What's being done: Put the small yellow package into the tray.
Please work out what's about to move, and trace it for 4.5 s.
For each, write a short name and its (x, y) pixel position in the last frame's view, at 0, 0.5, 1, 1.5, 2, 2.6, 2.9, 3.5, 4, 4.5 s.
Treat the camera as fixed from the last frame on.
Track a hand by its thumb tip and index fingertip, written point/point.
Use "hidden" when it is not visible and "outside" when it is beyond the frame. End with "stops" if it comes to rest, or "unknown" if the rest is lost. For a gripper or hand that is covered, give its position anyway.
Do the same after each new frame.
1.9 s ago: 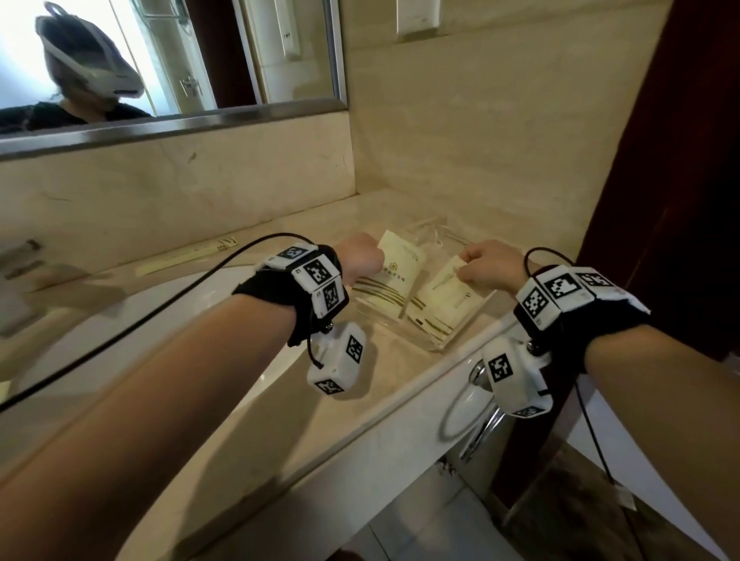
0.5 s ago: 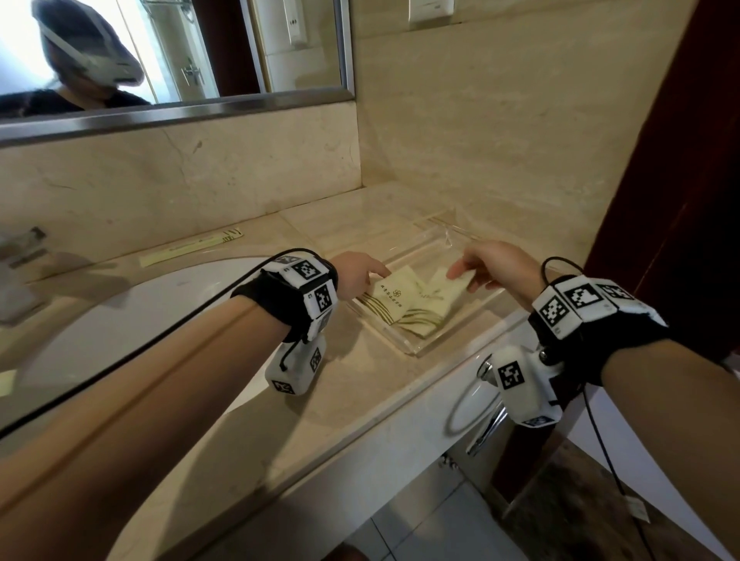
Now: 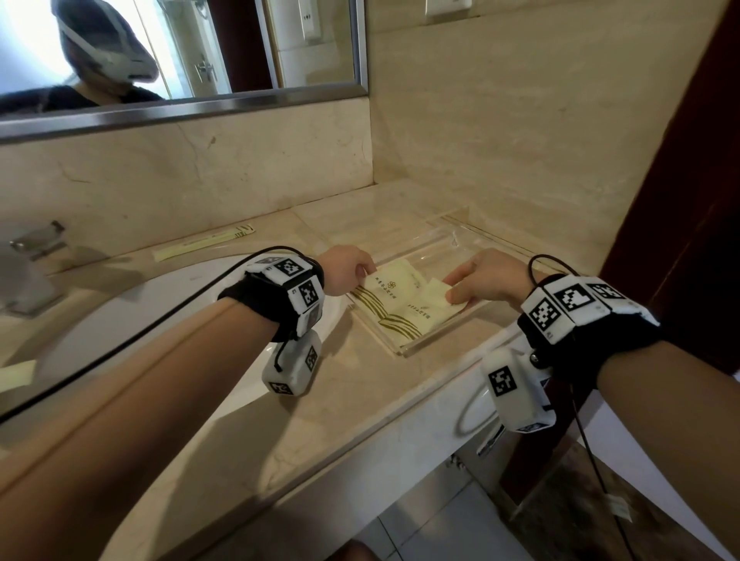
small yellow striped packet: (423, 315) (418, 311) (418, 315) (419, 316) (399, 325) (394, 316) stops
small yellow striped packet: (390, 289) (388, 284) (406, 292) (410, 296) (396, 301) (371, 297) stops
left hand: (353, 269)/(368, 272) (348, 267)/(367, 266) (388, 287)/(396, 268) (413, 309)/(391, 290) (397, 322)/(380, 289) (355, 290)/(352, 274) (257, 292)/(268, 268) outside/(28, 327) outside outside
right hand: (449, 301)/(442, 286) (448, 304)/(448, 300) (446, 309)/(447, 302) (441, 314)/(442, 296) (429, 327)/(433, 318) (413, 285)/(415, 298) (311, 288)/(317, 294) (85, 352)/(114, 348) outside/(1, 424) outside

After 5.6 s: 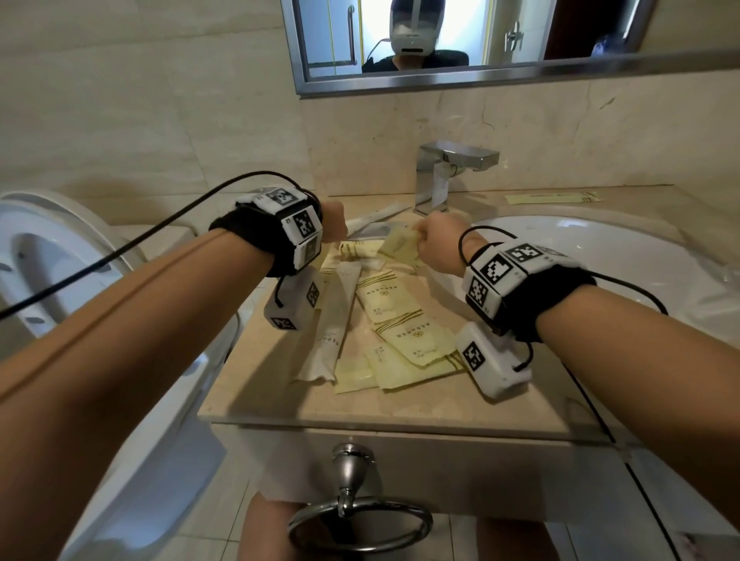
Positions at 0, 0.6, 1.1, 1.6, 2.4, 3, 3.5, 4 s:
small yellow striped packet: (401, 244) (498, 231) (656, 275) outside outside outside outside outside
small yellow striped packet: hidden (422, 214) (565, 238) (631, 256) outside outside outside outside
left hand: (332, 226)/(325, 241) (432, 182)/(442, 185) (570, 215)/(586, 207) (632, 233)/(654, 230) outside outside outside outside
right hand: (426, 238)/(417, 245) (539, 230)/(509, 235) (699, 264)/(689, 253) outside outside outside outside outside

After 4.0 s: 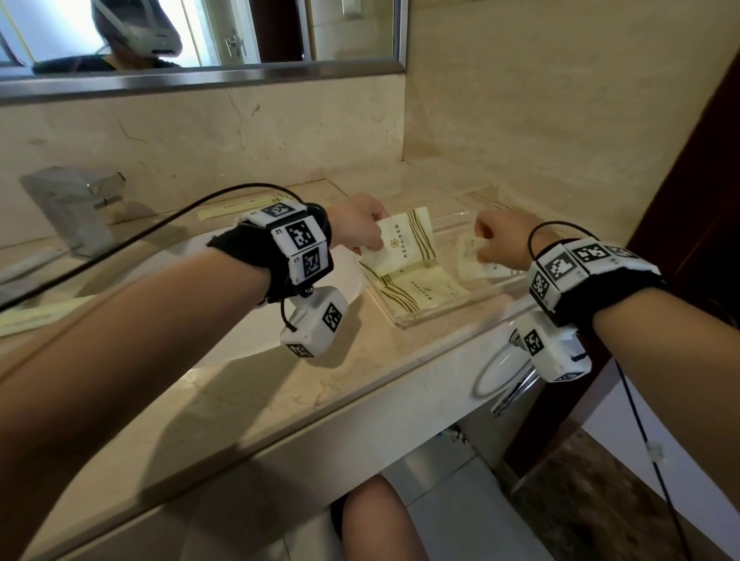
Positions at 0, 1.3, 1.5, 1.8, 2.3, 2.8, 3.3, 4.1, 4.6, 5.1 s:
small yellow striped packet: (483, 259) (432, 275) (427, 280) (426, 287) (420, 292) (414, 293) (414, 293) hidden hidden hidden
small yellow striped packet: (399, 242) (396, 252) (396, 258) (413, 264) (407, 266) (395, 265) (395, 265) hidden hidden hidden
left hand: (380, 244)/(389, 234) (410, 209)/(425, 224) (404, 234)/(425, 225) (402, 271)/(408, 235) (379, 273)/(396, 250) (364, 240)/(387, 233) (334, 224)/(355, 218) (130, 248)/(166, 237) outside/(22, 278) outside
right hand: (485, 250)/(482, 238) (468, 263)/(467, 261) (465, 268)/(458, 265) (461, 273)/(458, 272) (448, 281)/(450, 281) (449, 263)/(450, 270) (393, 232)/(394, 248) (189, 263)/(196, 277) (46, 304)/(55, 317) outside

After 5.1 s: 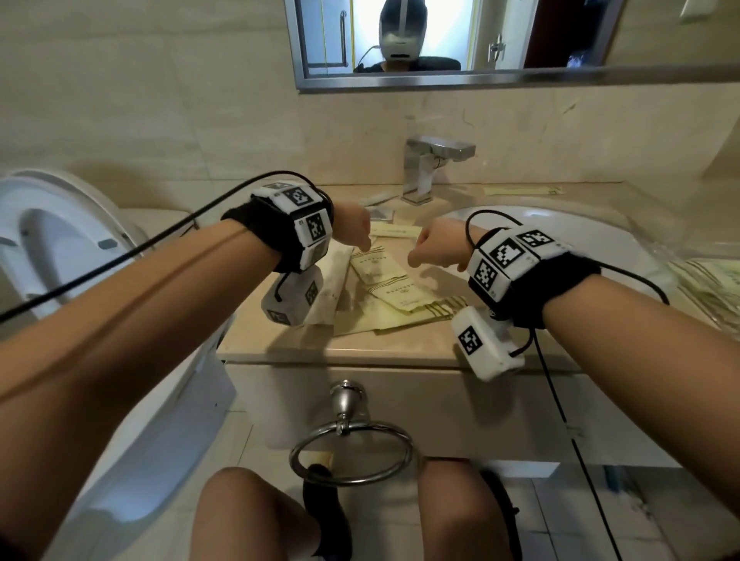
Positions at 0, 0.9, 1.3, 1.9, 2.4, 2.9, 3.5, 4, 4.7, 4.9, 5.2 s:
small yellow striped packet: (402, 294) (399, 295) (396, 296) (414, 270) (479, 237) (582, 232) (686, 247) outside outside stops
small yellow striped packet: (377, 267) (383, 262) (388, 258) (392, 239) (451, 196) (538, 189) (636, 197) (694, 209) outside (737, 215) outside
left hand: (367, 243)/(357, 239) (374, 287)/(365, 249) (379, 284)/(367, 245) (380, 241)/(368, 244) (441, 203)/(440, 196) (528, 192)/(530, 188) (630, 203)/(628, 197) (685, 215)/(680, 209) outside/(731, 206) outside/(727, 213) outside
right hand: (409, 260)/(424, 262) (388, 306)/(403, 292) (389, 304)/(405, 293) (419, 270)/(420, 261) (486, 241)/(489, 230) (577, 238)/(597, 229) (678, 254)/(702, 244) outside outside outside outside

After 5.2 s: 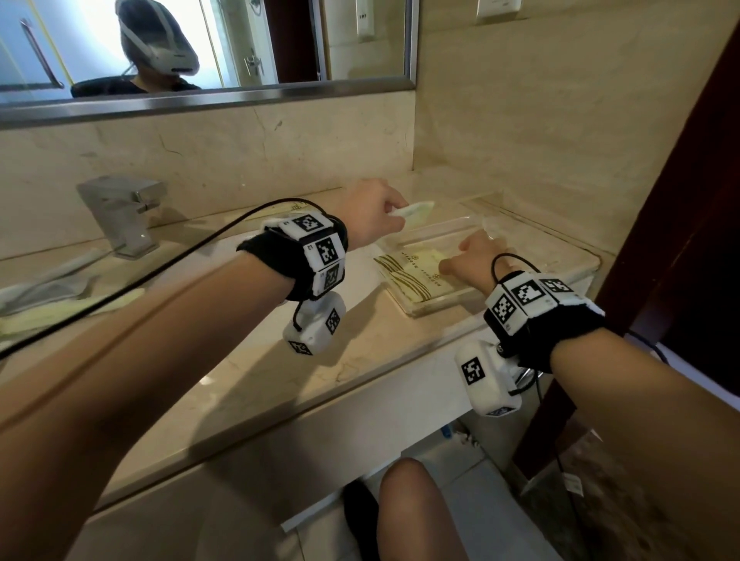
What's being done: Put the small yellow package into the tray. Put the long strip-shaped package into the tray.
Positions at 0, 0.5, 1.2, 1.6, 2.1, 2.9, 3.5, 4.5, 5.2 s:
small yellow striped packet: (410, 213) (416, 246) (414, 237) (412, 244) (415, 263) (419, 258) (422, 263) hidden (362, 295)
left hand: (401, 216)/(408, 207) (412, 261)/(422, 229) (396, 233)/(387, 231) (382, 241)/(379, 237) (386, 260)/(379, 259) (430, 283)/(412, 258) (409, 278)/(400, 250) (243, 232)/(254, 203) (17, 370)/(14, 343)
right hand: (440, 264)/(460, 256) (441, 241)/(440, 243) (441, 230)/(447, 226) (441, 249)/(440, 237) (438, 251)/(433, 253) (444, 271)/(440, 259) (436, 262)/(439, 257) (283, 254)/(296, 241) (45, 417)/(63, 364)

